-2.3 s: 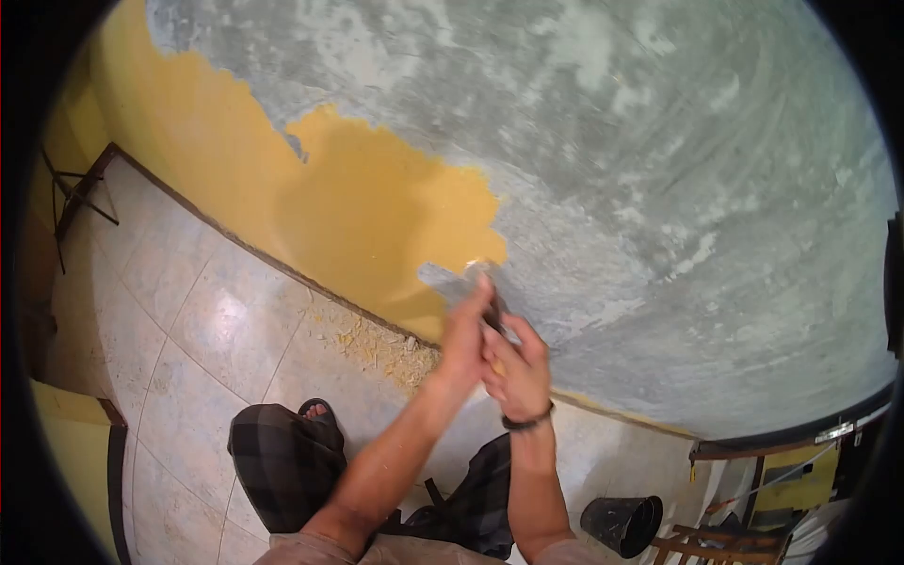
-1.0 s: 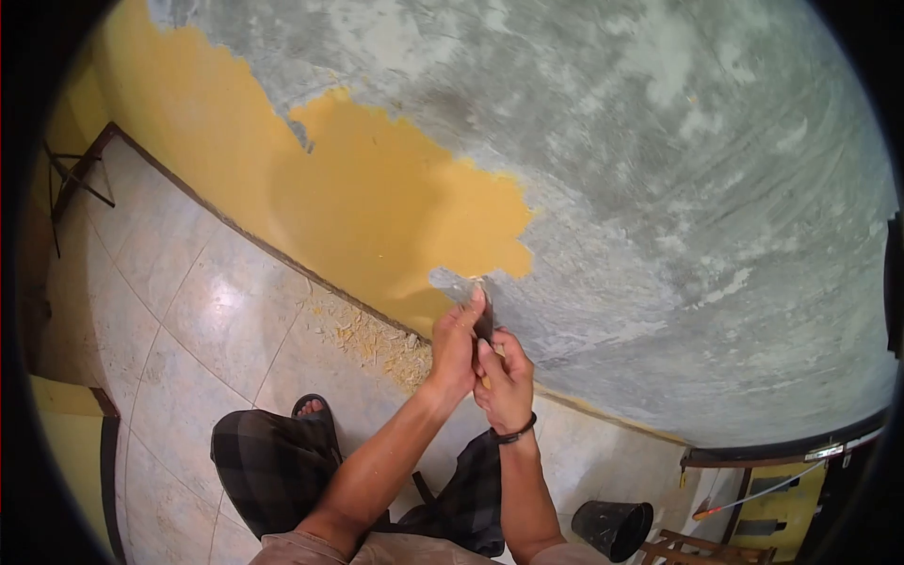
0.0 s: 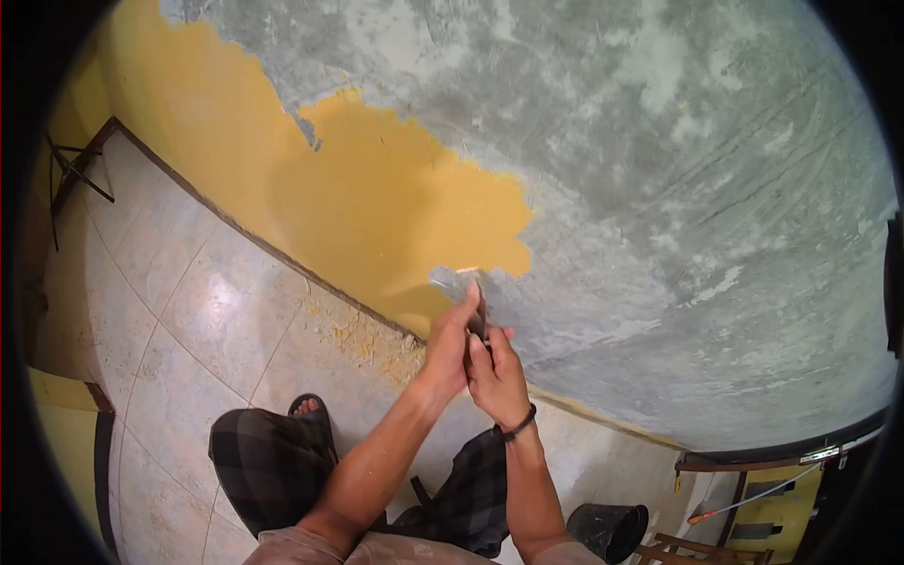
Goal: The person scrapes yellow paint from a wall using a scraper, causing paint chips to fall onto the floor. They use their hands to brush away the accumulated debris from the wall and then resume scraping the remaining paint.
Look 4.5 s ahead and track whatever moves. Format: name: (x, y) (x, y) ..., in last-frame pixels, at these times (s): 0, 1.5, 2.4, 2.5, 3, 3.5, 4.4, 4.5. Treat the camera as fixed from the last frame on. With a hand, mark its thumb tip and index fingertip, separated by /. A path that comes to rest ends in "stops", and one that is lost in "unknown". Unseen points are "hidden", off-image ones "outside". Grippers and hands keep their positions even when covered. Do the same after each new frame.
metal paint scraper with yellow handle: (477, 319) (443, 287) (479, 317) (475, 309) (471, 306) (462, 311) (473, 313) (481, 324)
left hand: (471, 289)/(486, 315) (434, 261)/(448, 289) (464, 279)/(475, 305) (467, 281)/(479, 305) (467, 279)/(483, 300) (453, 275)/(467, 296) (465, 282)/(478, 304) (463, 280)/(476, 302)
right hand: (476, 342)/(471, 331) (447, 316)/(442, 322) (474, 334)/(468, 346) (475, 327)/(470, 344) (471, 332)/(466, 336) (458, 330)/(453, 333) (471, 333)/(473, 325) (474, 337)/(475, 328)

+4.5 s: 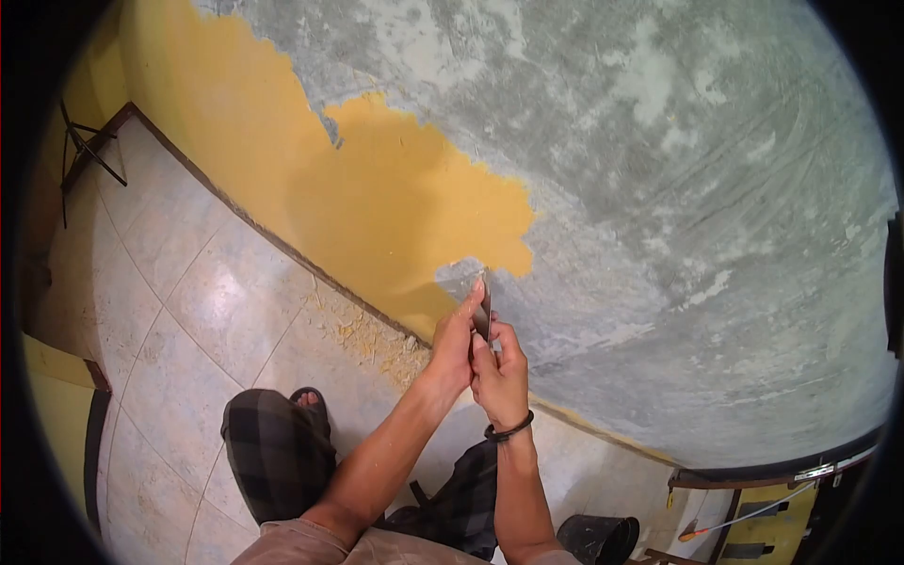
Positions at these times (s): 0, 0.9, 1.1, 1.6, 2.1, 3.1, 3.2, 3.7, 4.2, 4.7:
metal paint scraper with yellow handle: (482, 321) (467, 301) (469, 312) (461, 300) (423, 271) (521, 341) (523, 340) (521, 332) (529, 332) (516, 319)
left hand: (467, 278)/(478, 300) (457, 270)/(470, 295) (465, 278)/(475, 305) (452, 270)/(463, 297) (412, 241)/(429, 263) (522, 301)/(527, 324) (520, 298)/(527, 321) (521, 294)/(525, 321) (519, 294)/(529, 325) (510, 275)/(520, 306)
right hand: (474, 332)/(476, 325) (464, 320)/(462, 314) (466, 328)/(467, 321) (457, 317)/(457, 315) (427, 292)/(427, 288) (520, 358)/(519, 347) (523, 356)/(520, 346) (522, 351)/(521, 336) (530, 353)/(526, 344) (522, 340)/(520, 327)

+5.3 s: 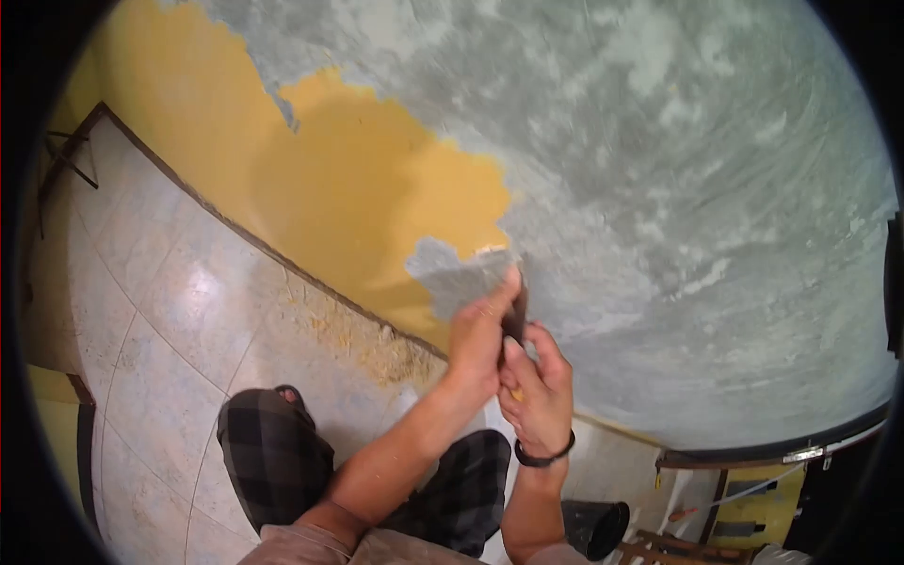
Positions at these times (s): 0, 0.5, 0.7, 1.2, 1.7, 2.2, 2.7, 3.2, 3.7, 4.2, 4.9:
metal paint scraper with yellow handle: (513, 323) (504, 310) (503, 315) (508, 319) (460, 269) (469, 316) (469, 313) (465, 304) (454, 293) (460, 296) (450, 350)
left hand: (505, 271)/(506, 314) (497, 265)/(503, 304) (496, 267)/(502, 304) (501, 264)/(510, 300) (451, 230)/(465, 266) (465, 281)/(472, 309) (470, 277)/(473, 305) (466, 269)/(469, 299) (460, 258)/(462, 289) (444, 243)/(452, 274) (448, 318)/(455, 336)
right hand: (511, 343)/(510, 331) (506, 331)/(505, 321) (503, 334)/(504, 324) (512, 331)/(517, 323) (464, 295)/(464, 292) (471, 335)/(471, 327) (470, 335)/(469, 326) (468, 325)/(465, 316) (458, 313)/(454, 308) (447, 303)/(444, 296) (444, 368)/(447, 354)

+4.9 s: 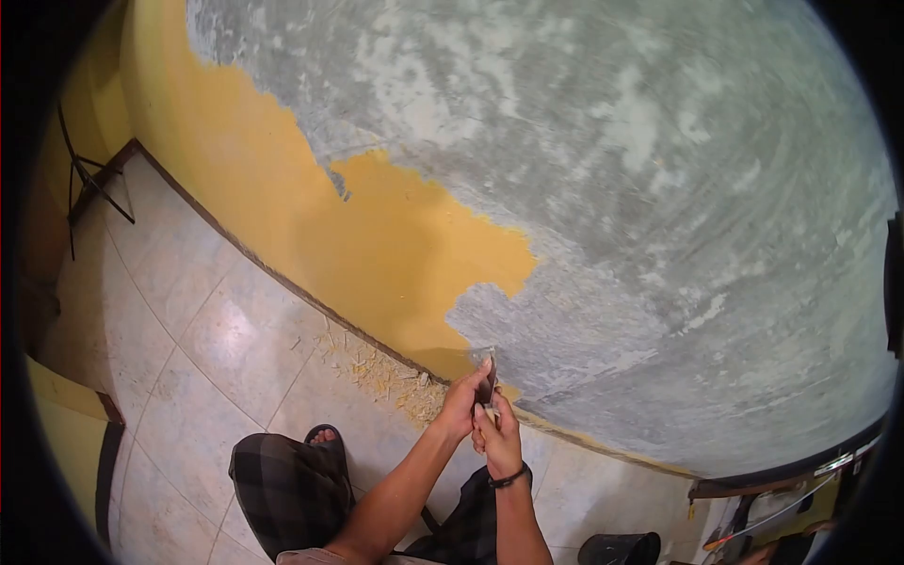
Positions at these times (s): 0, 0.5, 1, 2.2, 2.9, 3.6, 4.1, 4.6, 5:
metal paint scraper with yellow handle: (486, 391) (553, 447) (549, 422) (514, 350) (512, 340) (517, 340) (513, 344) (536, 349) (526, 330)
left hand: (483, 362)/(490, 379) (556, 416)/(560, 435) (550, 385)/(557, 407) (513, 311)/(522, 338) (505, 299)/(521, 331) (505, 298)/(519, 328) (503, 302)/(519, 331) (527, 305)/(542, 328) (518, 285)/(534, 319)
right hand: (481, 407)/(483, 395) (542, 470)/(548, 448) (542, 446)/(545, 422) (520, 367)/(514, 357) (518, 358)/(511, 349) (516, 349)/(511, 341) (514, 366)/(510, 358) (538, 371)/(534, 354) (532, 351)/(528, 336)

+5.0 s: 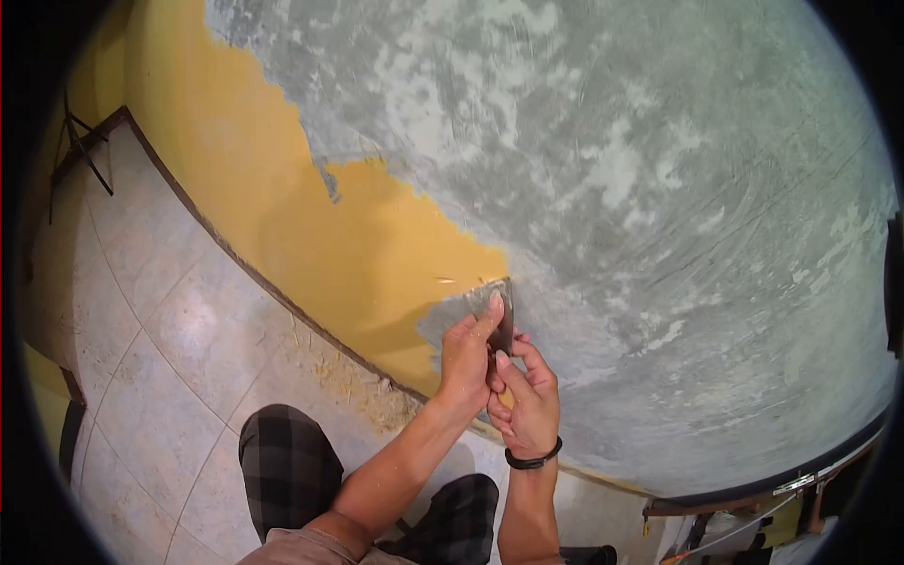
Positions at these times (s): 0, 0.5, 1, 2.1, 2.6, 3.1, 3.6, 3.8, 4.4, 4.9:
metal paint scraper with yellow handle: (500, 340) (512, 342) (517, 338) (518, 335) (512, 324) (480, 364) (479, 349) (471, 349) (475, 337) (439, 309)
left hand: (495, 299)/(506, 331) (502, 291)/(517, 330) (508, 290)/(518, 328) (499, 284)/(523, 314) (489, 274)/(515, 304) (473, 325)/(489, 349) (462, 297)/(475, 324) (463, 304)/(473, 335) (467, 298)/(476, 329) (436, 283)/(453, 310)
right hand: (504, 359)/(501, 346) (513, 363)/(512, 349) (520, 356)/(516, 343) (519, 346)/(515, 334) (513, 337)/(508, 323) (483, 380)/(481, 368) (473, 357)/(476, 341) (463, 353)/(464, 338) (476, 356)/(475, 345) (448, 332)/(448, 320)

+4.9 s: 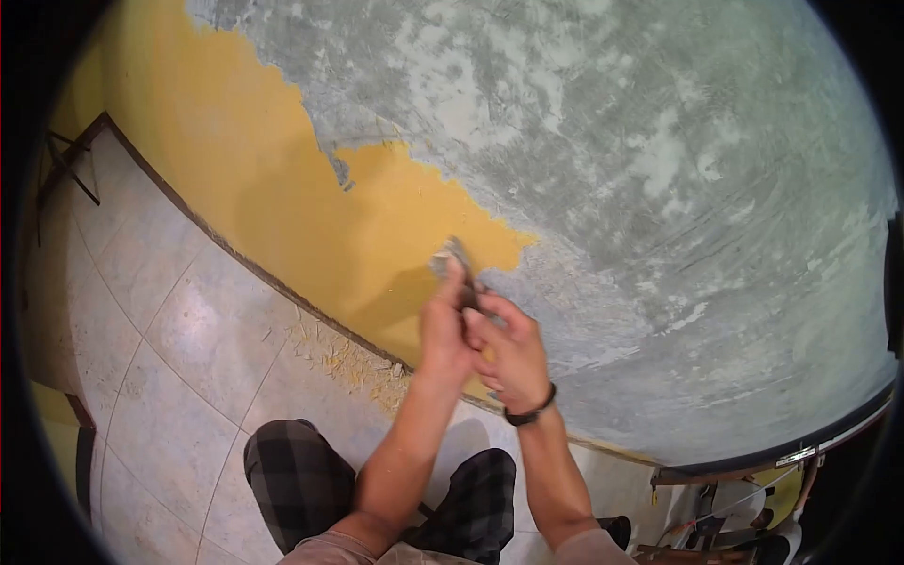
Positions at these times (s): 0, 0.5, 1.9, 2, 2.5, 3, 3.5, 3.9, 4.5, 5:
metal paint scraper with yellow handle: (468, 298) (462, 351) (456, 444) (445, 439) (404, 429) (455, 410) (462, 470) (459, 440) (479, 372) (486, 380)
left hand: (462, 270)/(481, 297) (448, 332)/(469, 349) (399, 435)/(390, 438) (412, 427)/(404, 430) (403, 419)/(414, 436) (387, 410)/(393, 430) (378, 428)/(374, 438) (373, 421)/(370, 427) (345, 400)/(342, 406) (335, 395)/(333, 399)
right hand: (481, 322)/(479, 309) (464, 374)/(463, 367) (447, 445)/(445, 441) (439, 442)/(439, 435) (405, 441)/(403, 433) (452, 425)/(457, 408) (453, 487)/(462, 476) (455, 447)/(458, 435) (474, 378)/(475, 370) (476, 382)/(476, 374)

